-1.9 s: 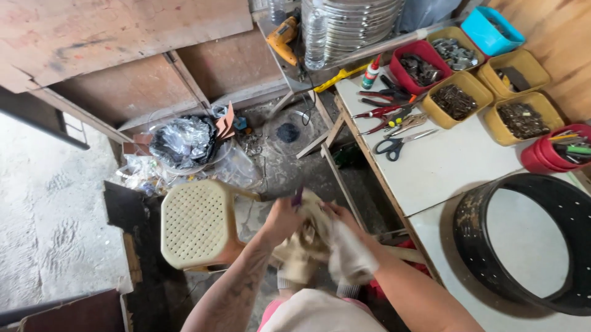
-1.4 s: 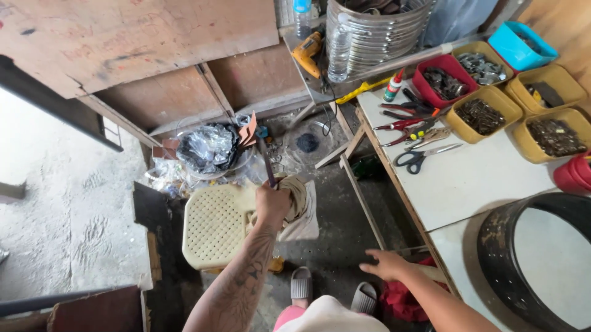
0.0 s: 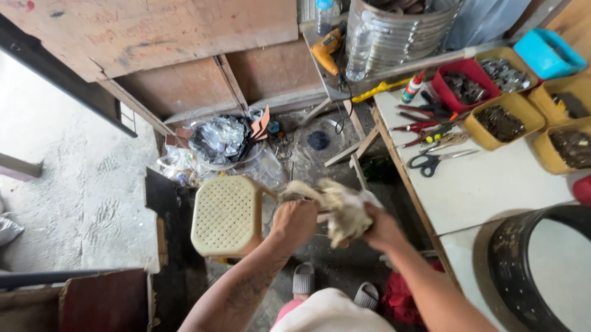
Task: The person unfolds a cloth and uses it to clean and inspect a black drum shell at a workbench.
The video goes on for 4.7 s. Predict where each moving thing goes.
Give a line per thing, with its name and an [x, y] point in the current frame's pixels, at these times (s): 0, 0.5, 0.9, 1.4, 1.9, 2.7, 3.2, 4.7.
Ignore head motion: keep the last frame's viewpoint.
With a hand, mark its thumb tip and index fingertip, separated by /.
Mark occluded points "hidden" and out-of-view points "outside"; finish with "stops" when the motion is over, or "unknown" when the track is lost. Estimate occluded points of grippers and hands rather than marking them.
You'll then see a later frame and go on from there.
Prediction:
beige cloth rag: [340, 208] [289, 270] [325, 212] [244, 255] [220, 264] [328, 231] [328, 253] [339, 227]
small knife with purple handle: [321, 218] [329, 242] [334, 259] hidden hidden hidden hidden [276, 178]
left hand: [309, 219]/[308, 222] [308, 222]/[295, 212] [305, 228]/[297, 218] [306, 240]/[305, 229] [309, 239]/[313, 230] [291, 230]/[284, 233] [291, 225]/[287, 232] [287, 184]/[287, 187]
right hand: [355, 232]/[358, 207] [314, 314]/[296, 289] [349, 211]/[337, 202] [275, 228]/[274, 231] [247, 269]/[256, 268] [326, 247]/[309, 249] [306, 256]/[259, 271] [346, 242]/[334, 220]

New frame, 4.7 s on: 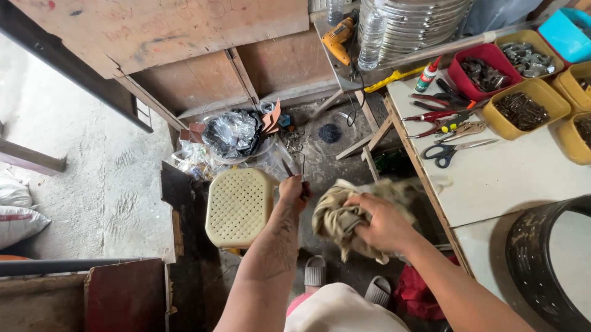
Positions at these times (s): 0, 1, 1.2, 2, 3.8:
beige cloth rag: [351, 217] [381, 198] [366, 195] [343, 204] [331, 206]
small knife with purple handle: [288, 171] [324, 182] [329, 180] [346, 174] hidden
left hand: [299, 176]/[299, 179] [334, 186]/[336, 174] [380, 199]/[359, 174] [354, 191]/[346, 192] [342, 198]/[338, 187]
right hand: [359, 232]/[346, 209] [414, 176]/[415, 180] [380, 189]/[373, 185] [340, 222]/[337, 207] [373, 231]/[380, 209]

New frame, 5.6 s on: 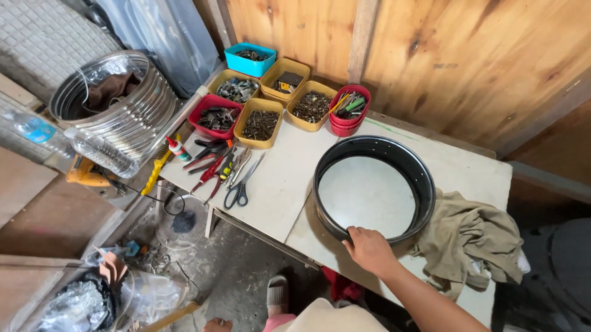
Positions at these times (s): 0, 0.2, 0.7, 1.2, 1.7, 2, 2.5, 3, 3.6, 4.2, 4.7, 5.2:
black drum shell: [374, 191] [366, 191] [288, 191] [331, 221] [326, 220] [325, 220] [328, 209] [336, 196] [347, 203] [335, 205] [339, 202] [347, 198]
small knife with purple handle: hidden hidden [213, 252] [223, 245] [234, 237] [265, 240] [250, 203] [234, 188] [291, 201] [310, 223] [300, 227] [305, 234]
left hand: [232, 320]/[228, 325] [222, 296]/[217, 297] [218, 253]/[220, 258] [221, 271]/[217, 278] [246, 244]/[245, 259] [287, 246]/[255, 247] [272, 223]/[263, 216] [235, 208]/[232, 191] [281, 210]/[289, 198] [290, 238]/[307, 215] [285, 238]/[301, 219] [284, 246]/[303, 229]
right hand: [344, 241]/[353, 237] [331, 233]/[340, 238] [292, 210]/[303, 207] [384, 260]/[374, 264] [407, 242]/[404, 238] [370, 268]/[382, 249] [321, 258]/[332, 252] [371, 191]/[366, 194] [356, 235]/[353, 224] [333, 236]/[332, 227] [339, 225]/[340, 219] [360, 212]/[360, 208]

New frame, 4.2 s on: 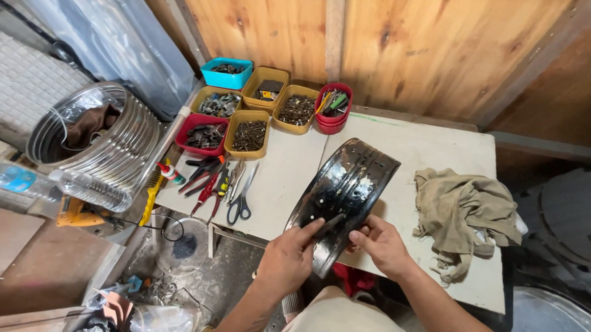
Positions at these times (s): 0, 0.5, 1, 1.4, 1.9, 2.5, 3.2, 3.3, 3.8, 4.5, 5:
black drum shell: [344, 205] [347, 201] [353, 195] [357, 194] [355, 196] stops
small knife with purple handle: [326, 227] [317, 232] [322, 239] [316, 214] [323, 213] [323, 212] [326, 220] [330, 226] [321, 217] [320, 214] [325, 218]
left hand: [309, 245]/[322, 219] [304, 246]/[315, 224] [304, 254]/[319, 234] [306, 230]/[315, 211] [309, 232]/[317, 210] [311, 233]/[319, 207] [310, 235]/[322, 214] [314, 240]/[330, 219] [305, 240]/[317, 210] [304, 236]/[316, 209] [309, 239]/[322, 213]
right hand: [350, 235]/[347, 227] [354, 223]/[352, 217] [371, 207]/[370, 203] [378, 200]/[375, 197] [371, 207]/[368, 195] [368, 208]/[365, 200] [367, 212]/[364, 208] [366, 212]/[364, 208] [364, 214]/[361, 209] [366, 213]/[366, 214] [368, 212]/[367, 210]

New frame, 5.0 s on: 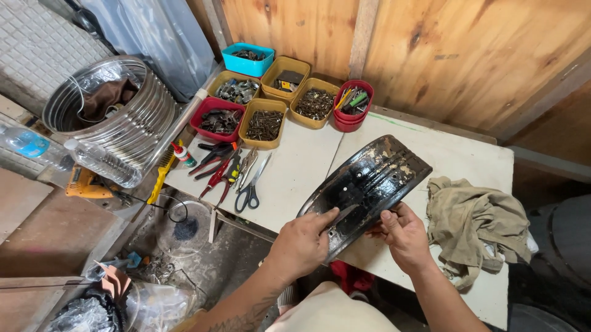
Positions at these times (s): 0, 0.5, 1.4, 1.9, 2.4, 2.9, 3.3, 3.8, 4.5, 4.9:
black drum shell: [365, 196] [365, 196] [365, 197] [365, 196] [371, 189] [377, 179] [377, 180] [381, 178] stops
small knife with purple handle: [342, 214] [342, 214] [343, 215] [342, 214] [346, 208] [362, 193] [358, 196] [358, 187] stops
left hand: [324, 233]/[338, 208] [323, 232]/[340, 209] [325, 229]/[339, 208] [331, 228]/[337, 207] [334, 225]/[340, 203] [352, 211]/[355, 188] [346, 213]/[352, 193] [344, 205]/[351, 182] [349, 196]/[355, 179] [347, 199]/[352, 180]
right hand: [384, 213]/[383, 210] [383, 214]/[380, 210] [384, 213]/[380, 210] [384, 212]/[378, 203] [386, 211]/[384, 198] [391, 202]/[389, 189] [390, 200]/[392, 197] [385, 197]/[403, 202] [386, 200]/[380, 218] [383, 202]/[378, 221]

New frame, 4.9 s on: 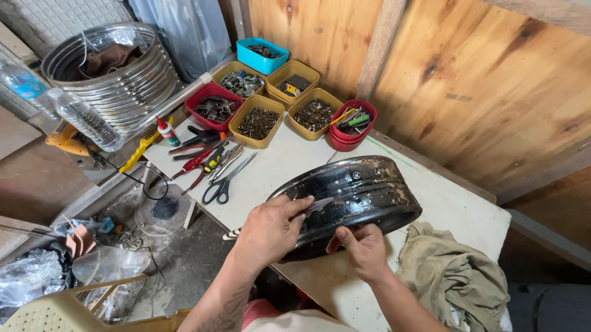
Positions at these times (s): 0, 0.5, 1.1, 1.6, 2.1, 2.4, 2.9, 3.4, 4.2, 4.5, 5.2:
small knife with purple handle: [318, 205] [320, 203] [319, 204] [320, 204] [317, 210] [317, 210] [322, 206] [320, 207] [334, 218] [325, 204] [318, 205]
left hand: [300, 216]/[312, 197] [302, 217]/[313, 196] [303, 217]/[313, 196] [304, 216]/[313, 200] [302, 222]/[311, 205] [303, 223]/[312, 205] [306, 220]/[315, 203] [304, 219]/[314, 203] [316, 227]/[330, 213] [308, 218]/[318, 202] [301, 221]/[311, 204]

